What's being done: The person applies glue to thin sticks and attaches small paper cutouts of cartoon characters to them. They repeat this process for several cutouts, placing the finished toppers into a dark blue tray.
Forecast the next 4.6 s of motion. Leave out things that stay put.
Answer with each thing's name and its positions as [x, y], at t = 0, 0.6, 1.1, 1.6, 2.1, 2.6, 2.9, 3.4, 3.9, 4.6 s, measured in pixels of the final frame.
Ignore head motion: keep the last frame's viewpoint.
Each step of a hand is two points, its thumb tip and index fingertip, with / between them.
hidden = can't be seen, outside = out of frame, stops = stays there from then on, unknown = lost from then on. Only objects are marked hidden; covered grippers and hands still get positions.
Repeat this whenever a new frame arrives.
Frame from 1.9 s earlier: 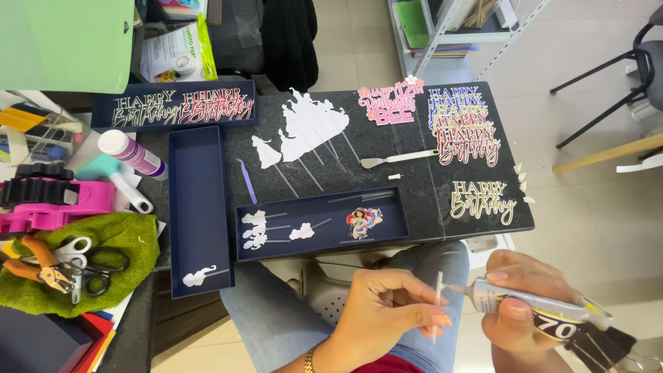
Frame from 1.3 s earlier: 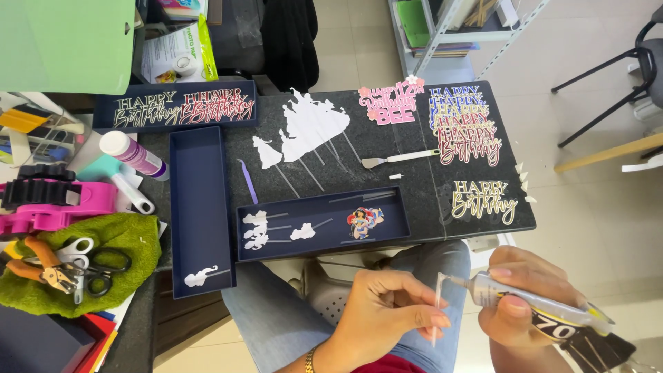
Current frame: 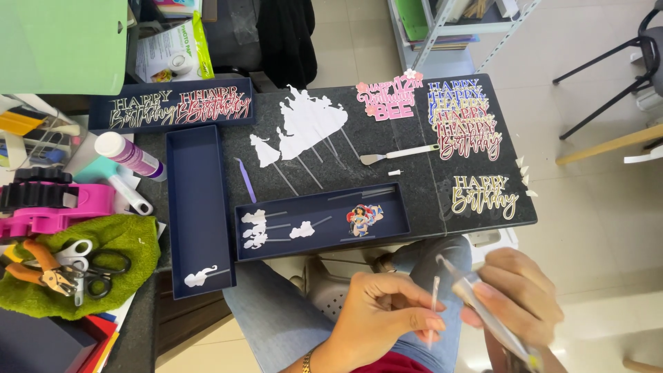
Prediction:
glue tube with binder clip: [492, 319] [423, 214] [429, 211] [418, 209] stops
thin clear stick: [432, 310] [341, 307] [349, 310] [361, 290] [390, 258] [417, 252] [412, 254] [408, 251] [398, 268] [406, 274]
Jasmine paper cutout: [358, 221] [358, 221] [358, 221] [358, 221] [358, 221] [359, 223] [360, 224] [389, 257] [385, 251] [396, 268]
left hand: [444, 322]/[438, 313] [347, 309]/[345, 306] [356, 314]/[355, 309] [363, 293]/[361, 291] [361, 230]/[353, 211] [364, 223]/[359, 216] [365, 216]/[359, 206] [391, 249]/[381, 243] [383, 254]/[388, 249] [399, 282]/[392, 268]
right hand: [459, 314]/[475, 287] [448, 216]/[418, 200] [428, 195]/[412, 188] [370, 297]/[361, 299] [393, 268]/[386, 265] [420, 263]/[411, 261] [410, 264]/[404, 261] [405, 261]/[395, 260] [397, 273]/[392, 269] [404, 271]/[400, 269]

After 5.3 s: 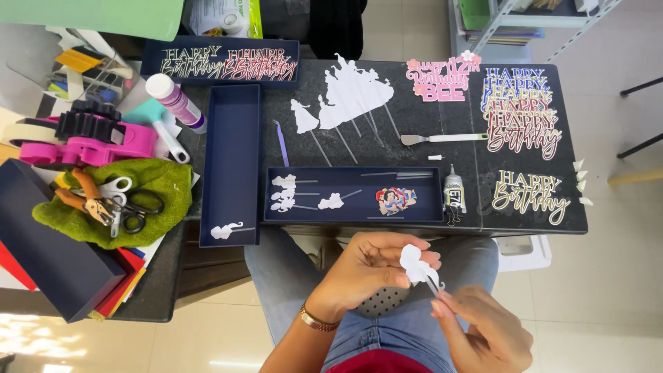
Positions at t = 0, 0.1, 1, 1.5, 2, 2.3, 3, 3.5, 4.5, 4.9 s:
thin clear stick: [434, 288] [433, 291] [430, 295] [429, 294] [426, 292] [426, 292] [469, 273] [454, 270] [436, 269] [435, 268]
Jasmine paper cutout: [417, 265] [417, 266] [413, 271] [413, 271] [411, 270] [411, 269] [474, 248] [456, 245] [423, 244] [421, 244]
left hand: [412, 284]/[427, 244] [410, 285]/[426, 246] [406, 291]/[423, 250] [406, 291]/[423, 250] [402, 291]/[421, 249] [403, 290]/[421, 249] [402, 261]/[419, 226] [427, 259]/[434, 244] [411, 253]/[421, 222] [409, 253]/[420, 223]
right hand: [434, 299]/[441, 292] [432, 300]/[440, 294] [429, 301]/[435, 301] [428, 301]/[435, 301] [424, 297]/[432, 298] [425, 298]/[432, 296] [475, 277]/[462, 284] [461, 272]/[448, 287] [434, 274]/[446, 276] [432, 273]/[444, 277]

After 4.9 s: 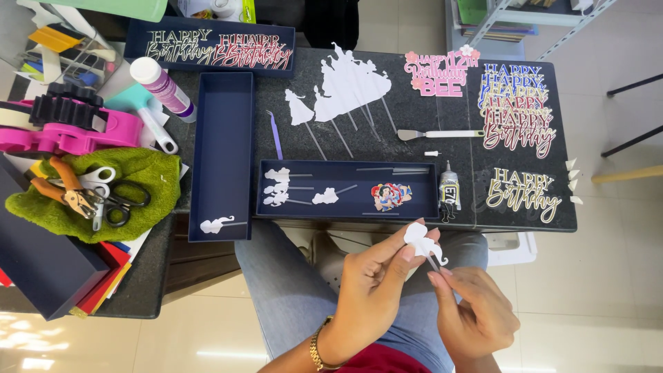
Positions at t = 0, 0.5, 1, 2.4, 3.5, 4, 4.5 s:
thin clear stick: [434, 265] [432, 264] [423, 258] [235, 201] [219, 222] [231, 217] [226, 215]
Jasmine paper cutout: [423, 241] [421, 241] [410, 237] [216, 201] [204, 213] [218, 210] [209, 208]
left hand: [412, 251]/[422, 220] [411, 250]/[421, 220] [412, 251]/[410, 212] [187, 292]/[167, 279] [206, 238]/[189, 222] [220, 228]/[229, 218] [164, 230]/[162, 226]
right hand: [432, 271]/[444, 275] [431, 269]/[442, 271] [424, 262]/[434, 264] [239, 200]/[238, 198] [231, 205]/[233, 205] [349, 161]/[340, 162] [392, 194]/[394, 179]

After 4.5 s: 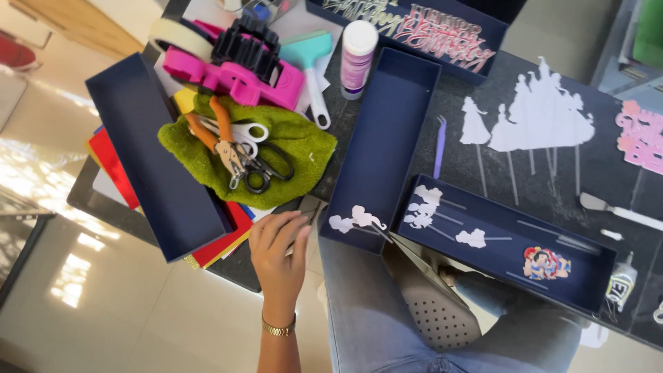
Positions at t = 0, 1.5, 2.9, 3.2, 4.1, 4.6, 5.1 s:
glue tube with binder clip: [620, 287] [620, 287] [620, 287] [635, 290] [644, 310] outside outside
thin clear stick: [383, 234] [360, 211] [389, 223] stops
Jasmine paper cutout: [365, 218] [341, 203] [367, 213] stops
Snow White paper cutout: [542, 263] [542, 263] [542, 263] [550, 266] [543, 259] [567, 266] [565, 264]
left hand: [310, 225]/[311, 220] [276, 235]/[280, 225] [559, 287]/[560, 260] [561, 277]/[568, 266] [547, 253]/[556, 247] [568, 260]/[566, 253] [552, 246]/[559, 240]
right hand: [592, 287]/[607, 274] [368, 215]/[371, 210] [661, 332]/outside [635, 291]/outside [653, 321]/[659, 312] outside outside

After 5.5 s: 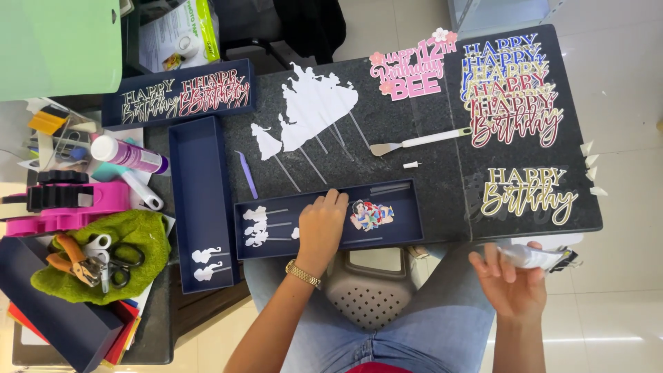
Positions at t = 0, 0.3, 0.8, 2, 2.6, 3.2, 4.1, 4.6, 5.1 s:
glue tube with binder clip: [526, 256] [538, 250] [543, 263] outside outside [483, 363] outside outside outside
thin clear stick: [349, 194] [353, 193] [343, 200] outside outside outside outside outside outside
left hand: [337, 207]/[340, 207] [332, 201]/[339, 209] [340, 209]/[350, 207] outside outside outside outside outside outside
right hand: [538, 273]/[535, 247] [553, 260]/[539, 240] [581, 252]/[533, 253] outside/[456, 358] outside/[446, 347] [479, 364]/[462, 330] outside/[451, 351] outside/[454, 349] outside/[422, 342]

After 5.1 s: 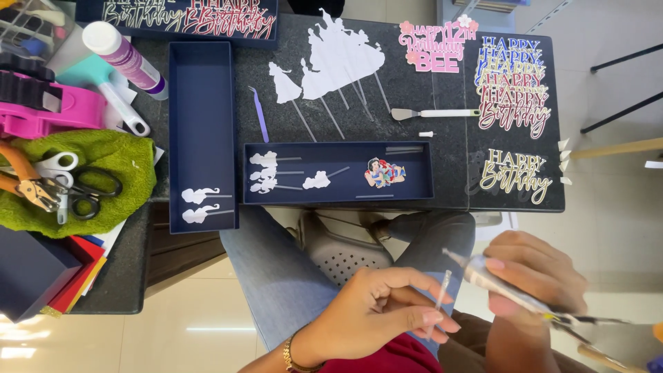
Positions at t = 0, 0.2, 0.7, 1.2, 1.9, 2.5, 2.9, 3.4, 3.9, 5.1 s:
glue tube with binder clip: [504, 289] [482, 220] [451, 167] stops
thin clear stick: [438, 303] [423, 296] [339, 270] [379, 247] [437, 233] [453, 225] [466, 231] [451, 258] [439, 257] [471, 286]
Snow White paper cutout: [378, 173] [378, 173] [378, 173] [378, 173] [378, 173] [389, 173] [435, 217] [425, 232] [441, 232] [473, 264]
left hand: [436, 316]/[447, 306] [420, 309]/[431, 299] [341, 276]/[346, 273] [380, 255]/[387, 251] [376, 185]/[365, 159] [388, 170]/[386, 165] [426, 202]/[435, 197] [416, 216]/[425, 211] [438, 238]/[440, 223] [453, 273]/[473, 230]
right hand: [486, 300]/[489, 262] [462, 214]/[473, 195] [471, 182]/[448, 151] [443, 209]/[429, 207] [436, 247]/[428, 245] [450, 241]/[442, 237] [459, 243]/[450, 241] [446, 265]/[436, 263] [440, 268]/[431, 265] [467, 293]/[482, 292]

